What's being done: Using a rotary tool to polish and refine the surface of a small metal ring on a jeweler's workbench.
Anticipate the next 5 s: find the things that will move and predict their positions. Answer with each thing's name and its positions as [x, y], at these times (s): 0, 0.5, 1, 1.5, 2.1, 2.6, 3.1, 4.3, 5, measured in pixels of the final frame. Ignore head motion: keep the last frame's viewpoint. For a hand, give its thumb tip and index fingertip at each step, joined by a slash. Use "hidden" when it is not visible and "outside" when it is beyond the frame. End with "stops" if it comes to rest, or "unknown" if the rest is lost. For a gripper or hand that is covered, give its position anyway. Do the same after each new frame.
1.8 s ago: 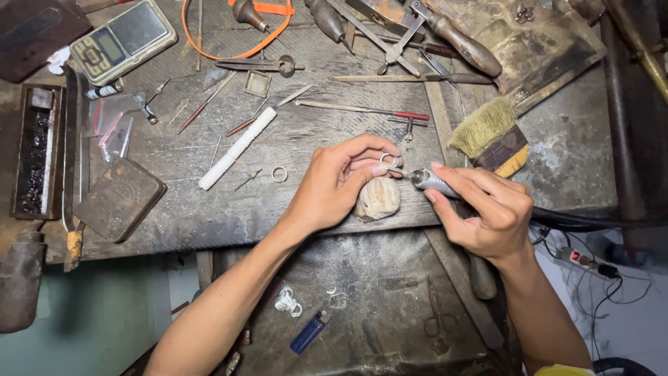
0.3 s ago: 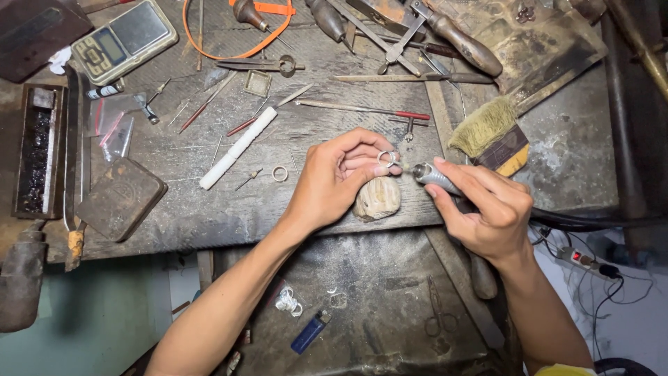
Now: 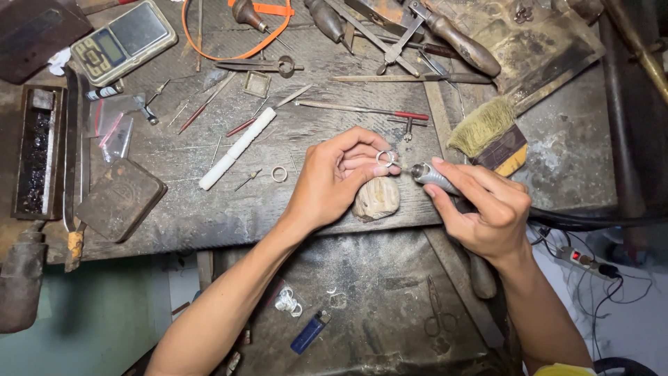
small silver ring: [385, 159] [385, 156] [368, 141] hidden hidden hidden hidden [380, 141] [393, 155]
left hand: [386, 170]/[391, 147] [386, 165]/[392, 135] [377, 157]/[373, 133] outside outside outside outside [387, 145]/[389, 136] [403, 168]/[406, 144]

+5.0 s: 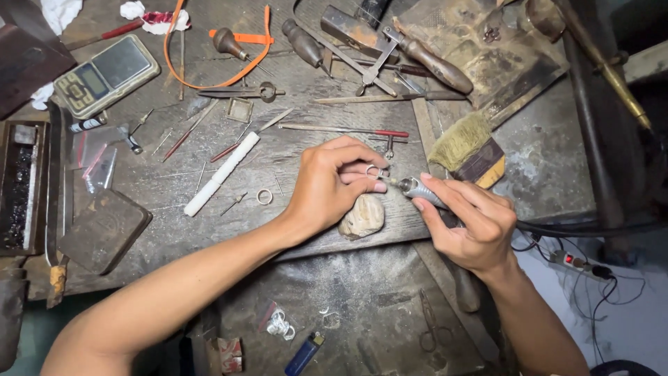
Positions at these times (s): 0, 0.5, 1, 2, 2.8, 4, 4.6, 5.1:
left hand: [384, 185]/[386, 162] [390, 187]/[389, 158] [389, 185]/[394, 153] [389, 192]/[380, 171] [390, 192]/[381, 172] [389, 194]/[381, 172] [387, 196]/[390, 171] [389, 196]/[397, 170]

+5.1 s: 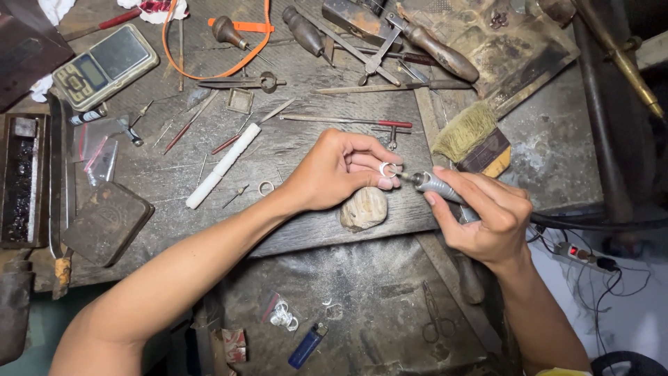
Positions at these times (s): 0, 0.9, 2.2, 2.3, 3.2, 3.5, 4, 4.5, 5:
small silver ring: [387, 170] [388, 170] [362, 172] stops
silver rotary tool handpiece: [438, 187] [440, 186] [413, 187] [413, 189] [412, 189] [412, 191] [412, 188] [412, 186] [416, 184]
left hand: [393, 189]/[400, 162] [391, 189]/[401, 160] [364, 191]/[368, 162] [364, 189]/[369, 162] [366, 192]/[365, 165] [366, 191]/[365, 165] [366, 190]/[367, 164] [366, 189]/[372, 164] [367, 188]/[376, 164]
right hand: [430, 187]/[434, 172] [431, 187]/[434, 170] [407, 190]/[407, 175] [405, 192]/[405, 179] [407, 191]/[407, 180] [405, 194]/[405, 181] [405, 190]/[406, 177] [405, 189]/[409, 176] [409, 186]/[412, 173]

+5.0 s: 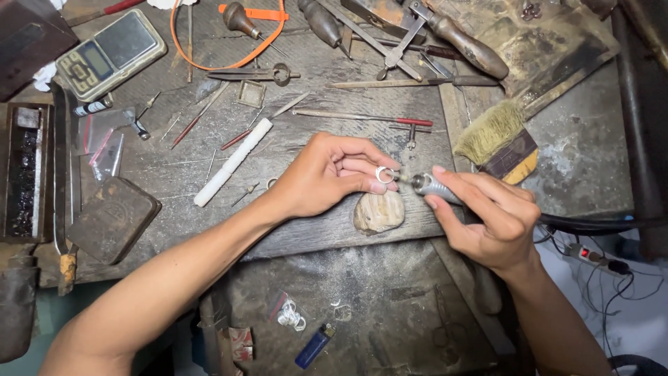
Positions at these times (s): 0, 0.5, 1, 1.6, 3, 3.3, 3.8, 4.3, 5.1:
small silver ring: [385, 174] [393, 172] [390, 169] [392, 180] stops
left hand: [385, 191]/[395, 166] [391, 180]/[405, 156] [390, 180]/[401, 156] [384, 184]/[398, 166] [383, 188]/[391, 173] [384, 185]/[399, 169] [383, 188]/[396, 174] [385, 185]/[400, 172] [386, 186]/[403, 171]

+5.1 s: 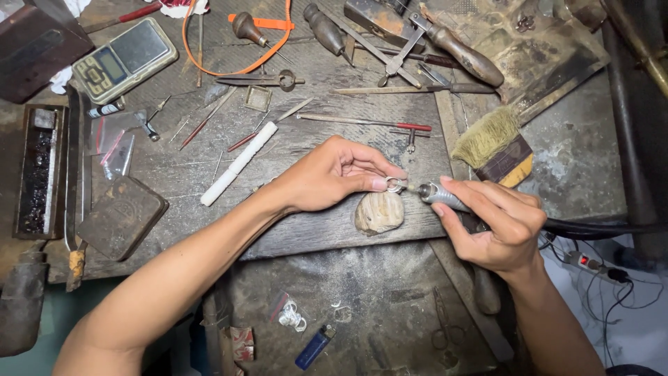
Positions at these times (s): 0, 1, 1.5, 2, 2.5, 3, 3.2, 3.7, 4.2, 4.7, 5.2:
left hand: [387, 187]/[403, 173] [386, 186]/[404, 172] [384, 188]/[396, 175] [384, 189]/[392, 177] [384, 189]/[391, 176] [386, 190]/[397, 173] [385, 186]/[407, 173] [398, 186]/[409, 158] [398, 187]/[399, 176] [397, 187]/[395, 178] [395, 187]/[393, 176]
right hand: [437, 197]/[441, 185] [439, 197]/[441, 185] [437, 198]/[440, 186] [435, 203]/[437, 192] [433, 202]/[434, 191] [434, 203]/[437, 190] [440, 199]/[443, 184] [442, 192]/[447, 179] stops

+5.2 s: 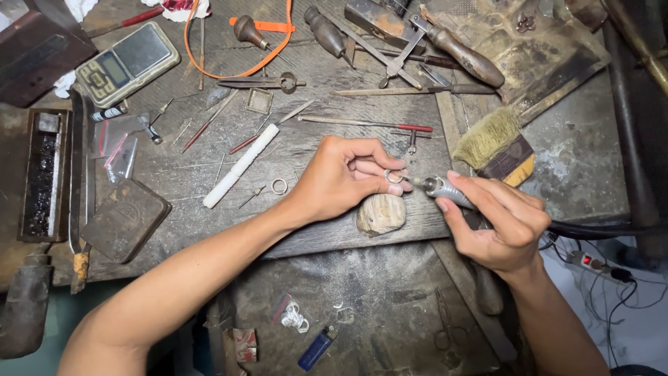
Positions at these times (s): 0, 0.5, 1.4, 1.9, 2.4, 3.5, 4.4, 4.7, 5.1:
left hand: [397, 188]/[395, 177] [397, 189]/[397, 177] [398, 188]/[413, 170] [401, 192]/[415, 171] [400, 192]/[415, 171] [398, 190]/[400, 178] [397, 180]/[407, 163] stops

